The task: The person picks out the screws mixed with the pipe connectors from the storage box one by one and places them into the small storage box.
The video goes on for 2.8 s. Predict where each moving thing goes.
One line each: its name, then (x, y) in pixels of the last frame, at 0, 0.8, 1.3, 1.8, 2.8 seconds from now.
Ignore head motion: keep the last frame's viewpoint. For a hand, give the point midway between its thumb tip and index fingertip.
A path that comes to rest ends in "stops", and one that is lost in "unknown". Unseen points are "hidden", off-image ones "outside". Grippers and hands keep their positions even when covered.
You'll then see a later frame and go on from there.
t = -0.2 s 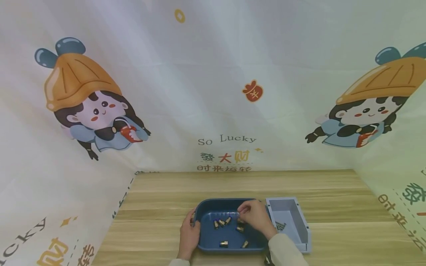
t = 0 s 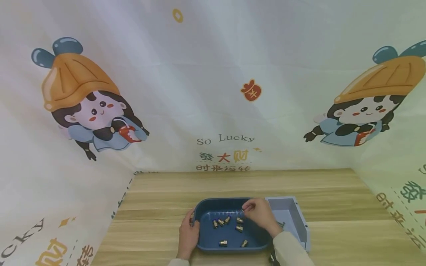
small dark screw: (244, 210) (262, 207) (272, 208) (274, 213) hidden
right hand: (237, 205) (255, 203) (265, 203) (267, 208) unknown

